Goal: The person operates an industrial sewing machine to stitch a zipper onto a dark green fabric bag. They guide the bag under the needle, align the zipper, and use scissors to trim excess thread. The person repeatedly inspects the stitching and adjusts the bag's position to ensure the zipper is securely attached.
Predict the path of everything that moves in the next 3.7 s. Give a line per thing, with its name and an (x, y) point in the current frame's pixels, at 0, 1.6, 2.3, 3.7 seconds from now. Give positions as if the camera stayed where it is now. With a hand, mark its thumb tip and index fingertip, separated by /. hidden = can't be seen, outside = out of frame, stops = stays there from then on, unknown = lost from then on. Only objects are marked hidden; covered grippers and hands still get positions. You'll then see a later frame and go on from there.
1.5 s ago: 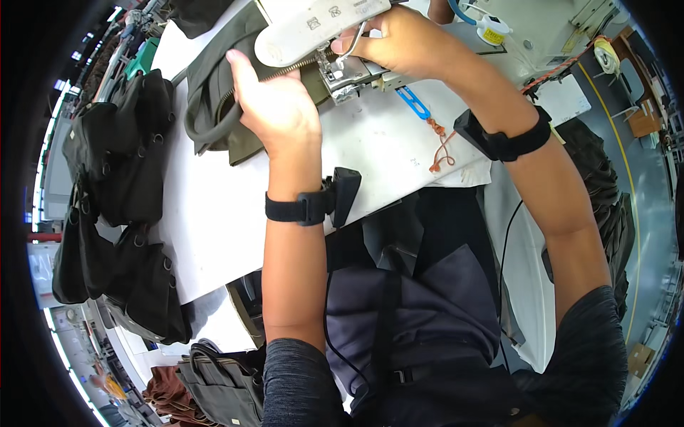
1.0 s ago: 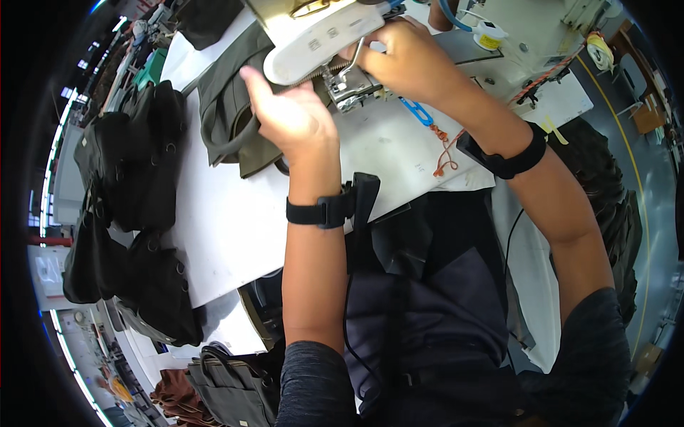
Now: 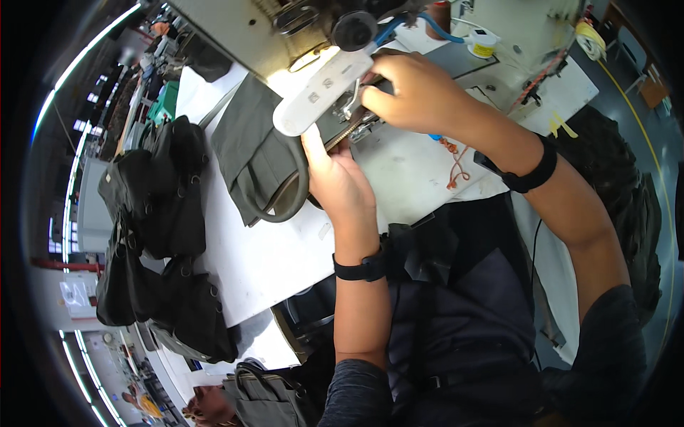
left hand: (297, 122)/(307, 104) (328, 121)/(344, 114) (336, 132)/(358, 144) (332, 135)/(327, 143)
right hand: (366, 93)/(365, 83) (338, 88)/(354, 76) (355, 90)/(360, 67) (354, 89)/(356, 64)

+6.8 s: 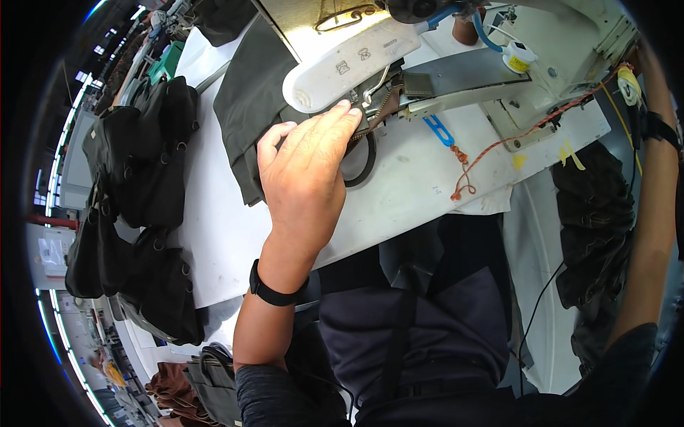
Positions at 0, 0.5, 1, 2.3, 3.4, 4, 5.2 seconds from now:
dark green fabric bag with zipper: (260, 112) (262, 146) (263, 120) (252, 136) (248, 130) (251, 116) (248, 115)
left hand: (325, 144)/(355, 117) (332, 149)/(351, 120) (333, 142)/(350, 114) (324, 149)/(346, 123) (341, 136)/(351, 120) (344, 131)/(350, 120) (342, 122)/(347, 114)

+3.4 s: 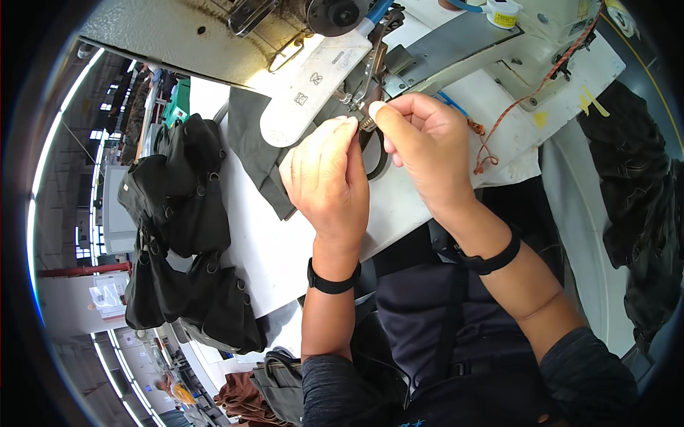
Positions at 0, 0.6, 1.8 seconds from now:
dark green fabric bag with zipper: (262, 155) (261, 141) (259, 141)
left hand: (351, 138)/(352, 122) (352, 132)/(352, 122) (347, 124)/(349, 117)
right hand: (374, 107)/(377, 124) (369, 79)/(364, 89) (369, 89)/(363, 95)

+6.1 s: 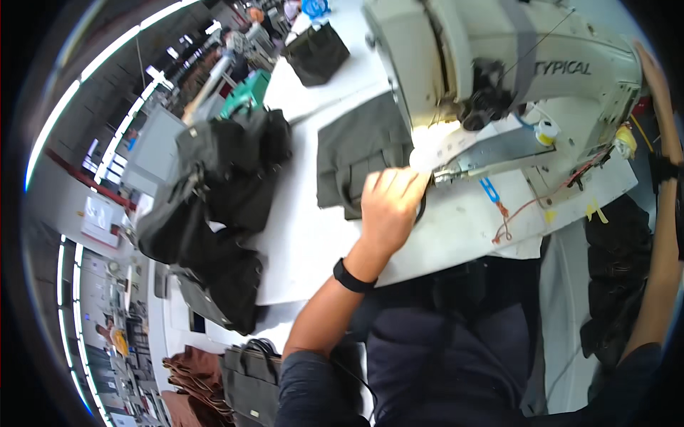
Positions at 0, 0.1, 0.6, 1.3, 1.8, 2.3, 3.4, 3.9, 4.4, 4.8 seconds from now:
dark green fabric bag with zipper: (361, 149) (365, 145) (368, 146) (362, 168) (431, 253) (405, 249) (409, 256) (411, 253) (407, 248) (398, 239)
left hand: (420, 183)/(437, 166) (416, 186)/(434, 166) (387, 191)/(395, 169) (344, 206)/(360, 188) (418, 226)/(426, 208) (418, 172)/(411, 170) (416, 174)/(406, 169) (422, 170)/(416, 170) (414, 159)/(419, 149) (410, 144)/(414, 136)

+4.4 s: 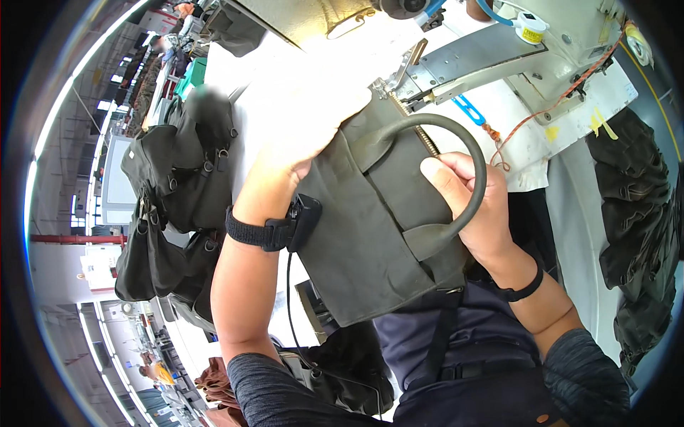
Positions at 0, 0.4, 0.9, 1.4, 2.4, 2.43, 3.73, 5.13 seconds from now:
dark green fabric bag with zipper: (374, 213) (363, 202) (370, 209) (366, 214) (379, 201) (379, 200) (374, 202) (375, 171)
left hand: (355, 99)/(361, 85) (348, 83)/(354, 73) (335, 71)/(343, 68) (450, 257)/(447, 239) (430, 239)/(440, 245) (430, 239)/(440, 246) (437, 269)/(448, 248) (468, 254)/(416, 179)
right hand: (425, 168)/(423, 169) (413, 140)/(409, 146) (445, 161)/(446, 186) (455, 206)/(453, 221) (448, 215)/(444, 244) (449, 216)/(444, 245) (442, 225)/(446, 250) (451, 231)/(451, 261)

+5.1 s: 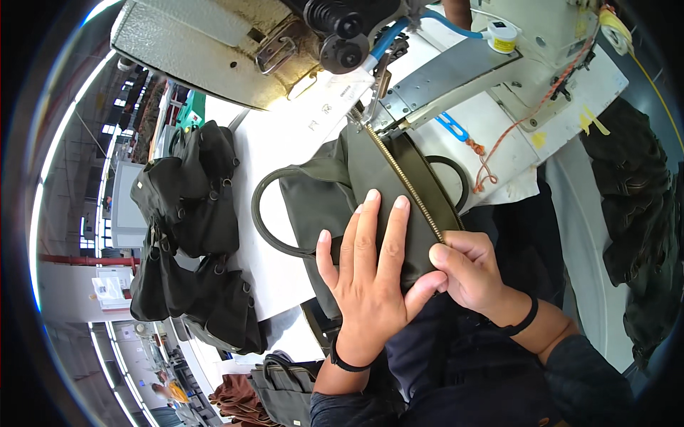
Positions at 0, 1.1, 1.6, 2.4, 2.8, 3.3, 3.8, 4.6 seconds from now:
dark green fabric bag with zipper: (358, 197) (336, 188) (323, 186) (305, 164) (301, 160) (297, 155) (293, 158) (293, 163)
left hand: (449, 269)/(397, 202) (419, 209)/(368, 154) (406, 193)/(368, 150) (382, 167)/(361, 146) (365, 163)/(356, 145) (359, 156)/(360, 145) (362, 148)/(360, 139) (360, 149)/(359, 139)
right hand: (433, 249)/(437, 277) (405, 190)/(414, 223) (390, 170)/(403, 202) (379, 131)/(382, 157) (380, 139)/(379, 160) (379, 136)/(373, 157) (379, 127)/(373, 151) (378, 134)/(369, 155)

